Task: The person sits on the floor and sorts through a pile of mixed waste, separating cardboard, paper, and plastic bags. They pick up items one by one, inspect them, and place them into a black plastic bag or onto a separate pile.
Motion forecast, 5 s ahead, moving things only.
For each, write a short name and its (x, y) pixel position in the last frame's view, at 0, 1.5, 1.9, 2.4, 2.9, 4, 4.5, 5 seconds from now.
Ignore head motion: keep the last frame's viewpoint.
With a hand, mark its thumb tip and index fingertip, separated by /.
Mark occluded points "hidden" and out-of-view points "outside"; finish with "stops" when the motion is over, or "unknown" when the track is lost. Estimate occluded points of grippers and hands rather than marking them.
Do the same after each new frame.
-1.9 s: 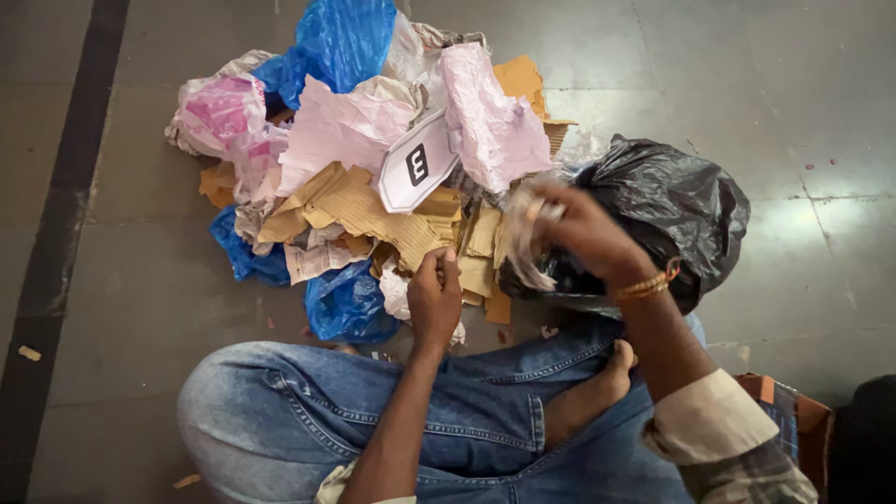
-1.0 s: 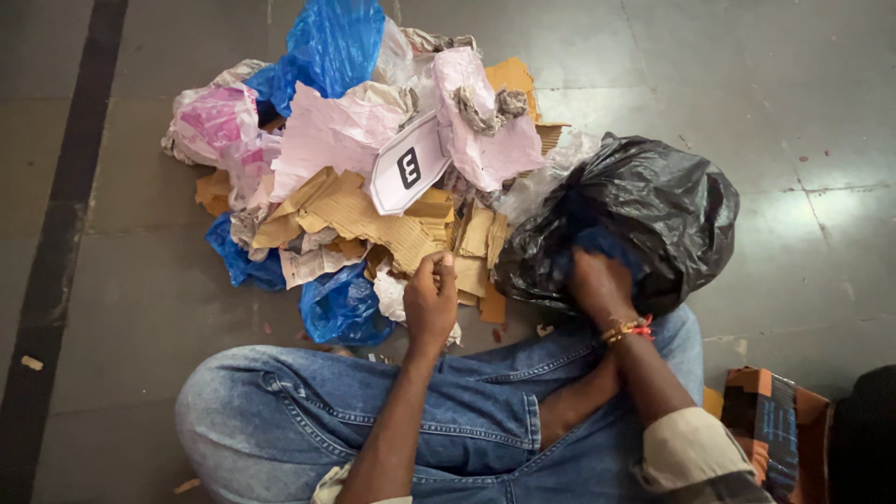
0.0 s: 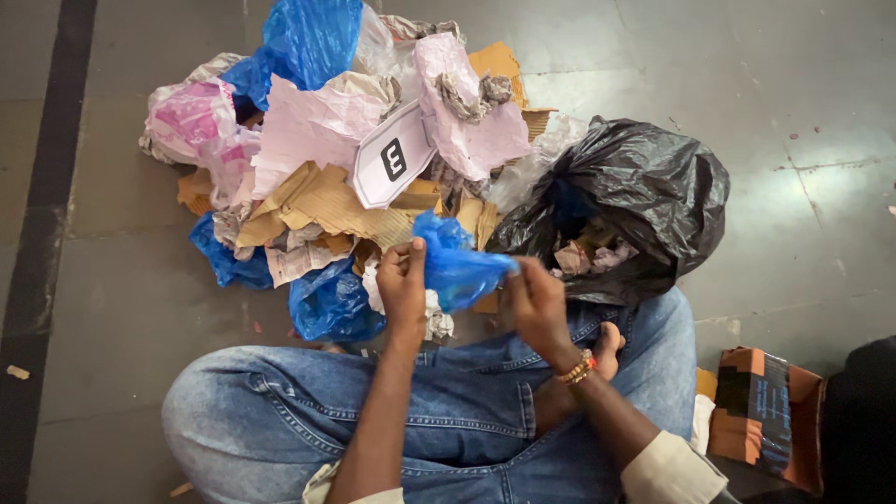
small blue plastic bag: (456, 266) (559, 59) (531, 107) (539, 81) (528, 75) stops
black garbage bag: (627, 210) (627, 210) (627, 210) (627, 210) (627, 210) (612, 208) (603, 205) (605, 206)
wide wrinkled pink paper: (468, 115) (468, 115) (468, 115) (443, 85) (455, 105) stops
left hand: (417, 244)/(422, 250) (390, 246)/(388, 248) (400, 245)/(397, 246) (406, 247)/(402, 245) (406, 246)/(404, 246) (415, 252)/(412, 252) stops
right hand: (512, 270)/(506, 268) (498, 109)/(496, 94) (445, 161)/(470, 117) (465, 144)/(467, 94) (502, 173)/(521, 185) (600, 213)/(599, 221) (599, 218)/(603, 219) (628, 192)/(635, 191)

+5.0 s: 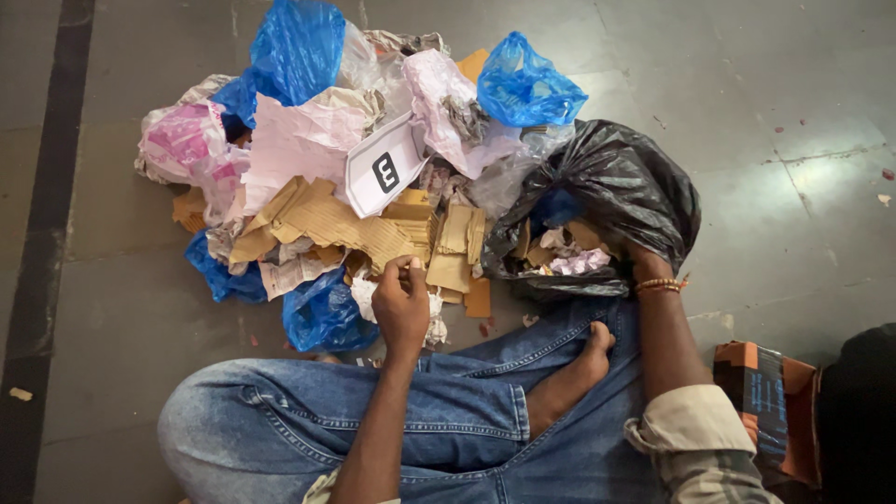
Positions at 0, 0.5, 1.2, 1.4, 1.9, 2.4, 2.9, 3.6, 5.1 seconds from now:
black garbage bag: (602, 210) (606, 209) (595, 209) (593, 219) (591, 226) stops
torn corrugated cardboard piece: hidden hidden hidden hidden (482, 250) (454, 250) (456, 256) (438, 190) (438, 190)
pale pink paper piece: hidden hidden (535, 257) (535, 257) (546, 240) (547, 247) (547, 247) hidden (377, 252)
long pink paper sheet: (580, 262) (580, 262) (580, 262) (580, 262) (580, 262) (580, 262) (580, 262) (580, 262) (514, 289)
left hand: (417, 262)/(413, 261) (418, 261)/(414, 260) (494, 300)/(489, 269) (507, 318)/(503, 296) (460, 271)/(464, 253) (445, 268)/(438, 253) (439, 274)/(440, 258) (365, 256)/(353, 234) (382, 267)/(358, 249)
right hand: (624, 195)/(631, 194) (624, 210)/(641, 204) (538, 257)/(539, 249) (557, 234)/(556, 230) (521, 252)/(519, 234) (461, 296)/(477, 251) (491, 274)/(491, 245) (503, 192)/(496, 179) (510, 304)/(521, 269)

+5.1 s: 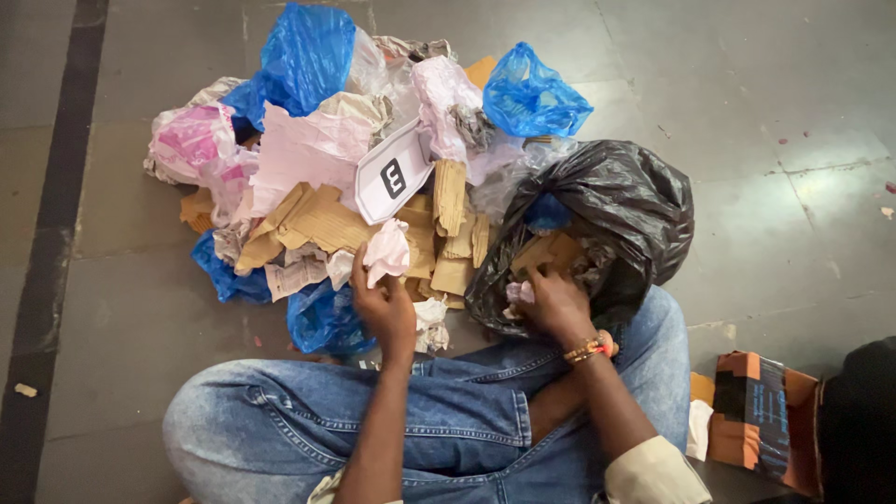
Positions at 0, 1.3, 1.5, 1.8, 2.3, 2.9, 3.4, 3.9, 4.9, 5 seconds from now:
pale pink paper piece: (386, 251) (466, 277) (452, 267) (432, 279) (449, 294) (456, 277) (437, 175) (389, 181) (373, 211) (373, 211)
long pink paper sheet: (521, 291) (555, 284) (555, 284) (555, 284) (555, 284) (555, 284) (555, 284) (555, 284) (526, 295) (523, 291)
white card with black logo: (392, 176) (392, 176) (392, 176) (392, 176) (392, 176) (392, 176) (392, 176) (326, 196) (296, 194) (296, 194)
left hand: (391, 266)/(367, 248) (431, 271)/(438, 265) (398, 264)/(400, 273) (376, 261)/(380, 260) (409, 264)/(408, 253) (404, 263)/(396, 252) (492, 233)/(500, 189) (411, 234)/(406, 180) (438, 258)/(427, 228) (456, 273)/(446, 246)
right hand: (516, 306)/(528, 271) (499, 274)/(498, 277) (509, 273)/(508, 273) (488, 292)/(490, 287) (473, 298)/(470, 283) (505, 268)/(510, 265) (501, 240)/(499, 221) (513, 255)/(507, 242) (514, 299)/(526, 274) (521, 283)/(532, 263)

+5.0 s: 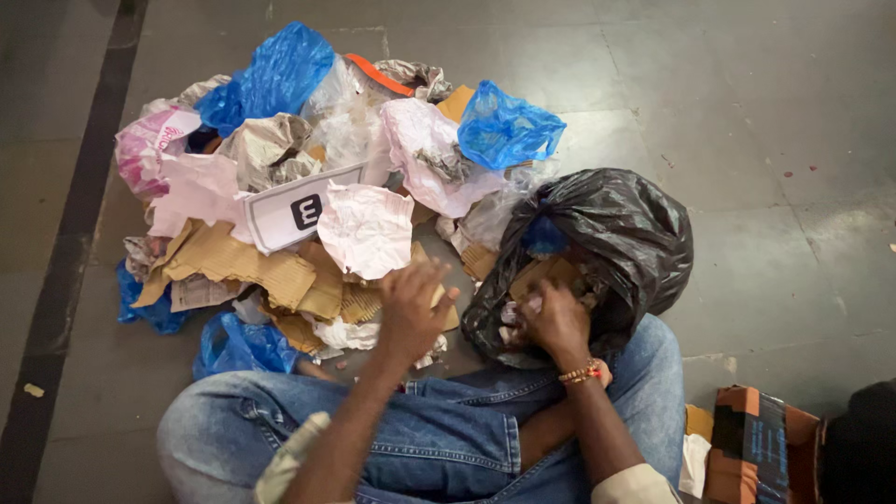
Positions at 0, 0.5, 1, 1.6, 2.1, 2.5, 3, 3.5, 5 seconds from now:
long pink paper sheet: (521, 311) (492, 317) (500, 310) (498, 286) (498, 286) (498, 286) (484, 297) (478, 294) (460, 264)
stained newspaper scrap: hidden (493, 281) (547, 274) (500, 322) (479, 310) (490, 320) (321, 203) (445, 257) (445, 257)
left hand: (454, 290)/(446, 264) (486, 324)/(476, 289) (478, 326)/(483, 307) (500, 330)/(497, 301) (451, 295)/(454, 297) (481, 326)/(474, 312) (362, 259)/(309, 246) (465, 312)/(465, 288) (375, 280)/(366, 274)
right hand: (520, 303)/(532, 283) (514, 294)/(512, 273) (548, 291)/(559, 278) (518, 317)/(518, 293) (498, 316)/(495, 304) (520, 299)/(514, 300) (488, 319)/(507, 288) (494, 306)/(498, 286) (545, 289)/(537, 288)

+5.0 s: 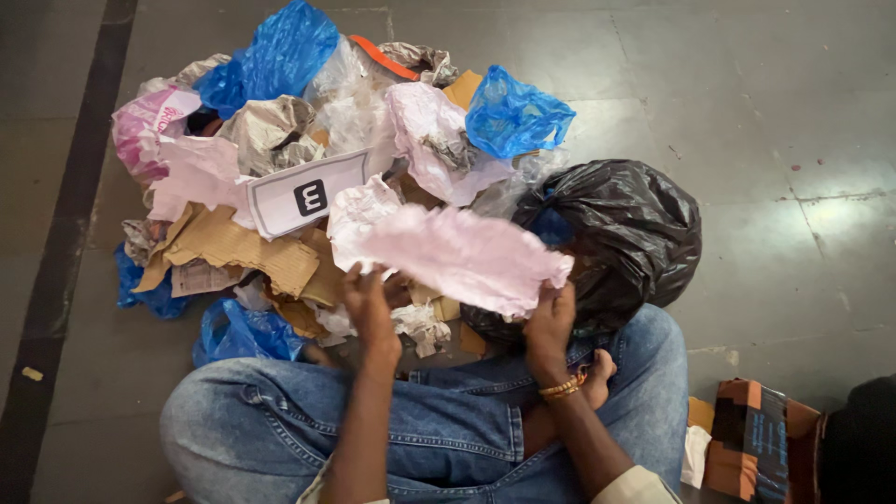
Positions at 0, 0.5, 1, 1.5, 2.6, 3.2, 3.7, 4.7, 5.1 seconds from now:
long pink paper sheet: (462, 255) (447, 247) (332, 175) (366, 168) stops
small pink paper sheet: hidden hidden (510, 302) (524, 269) (475, 293) (468, 302) (463, 290) (467, 297) (476, 293)
left hand: (375, 271)/(365, 265) (480, 304)/(467, 280) (338, 220)/(329, 215) (368, 264)/(346, 240) (455, 294)/(459, 299) (467, 303)/(459, 299) (448, 287)/(451, 289) (460, 290)/(437, 285) (456, 296)/(448, 287)
right hand: (548, 280)/(539, 279) (512, 291)/(519, 286) (528, 286)/(536, 270) (525, 285)/(546, 262) (484, 304)/(480, 281) (478, 308)/(482, 297) (489, 297)/(488, 296) (513, 289)/(504, 295) (539, 275)/(533, 271)

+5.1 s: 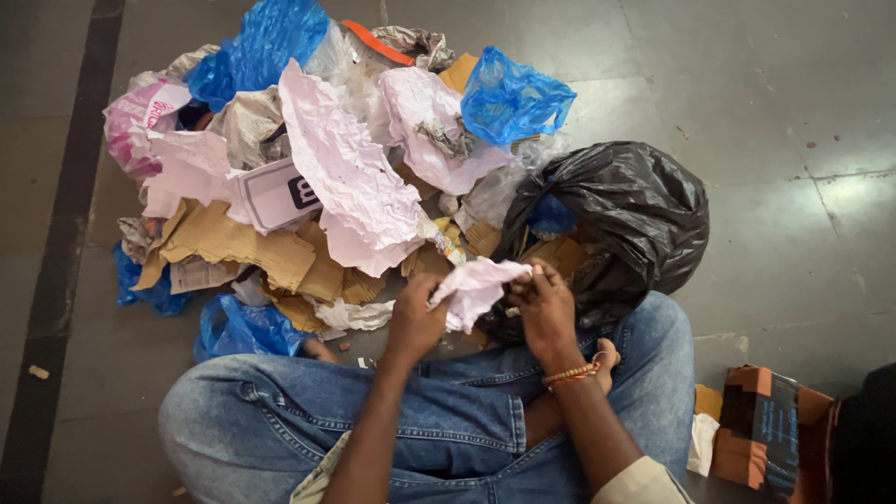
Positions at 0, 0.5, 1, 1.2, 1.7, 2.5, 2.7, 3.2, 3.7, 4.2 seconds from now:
small pink paper sheet: (476, 287) (470, 287) (489, 289) (501, 289) (354, 143) (382, 173) stops
paper scrap with yellow print: hidden hidden hidden hidden hidden (508, 314) (498, 313) (508, 282) (469, 283) (449, 295)
twisted white paper: (357, 315) (357, 315) (357, 315) (357, 315) (357, 315) (412, 322) (406, 319) (349, 313) stops
left hand: (454, 290)/(446, 282) (436, 281)/(433, 281) (458, 278)/(443, 280) (457, 279)/(441, 291) (324, 187)/(286, 174) (404, 331)/(400, 303) (386, 300)/(384, 288) (451, 289)/(442, 287) (447, 281)/(449, 283) (433, 271)/(435, 291)
right hand: (539, 269)/(533, 264) (493, 282)/(484, 289) (521, 283)/(515, 303) (545, 275)/(531, 283) (495, 318)/(510, 280) (517, 290)/(516, 277) (508, 303)/(521, 281) (526, 277)/(532, 268) (496, 286)/(486, 286) (462, 319)/(485, 288)

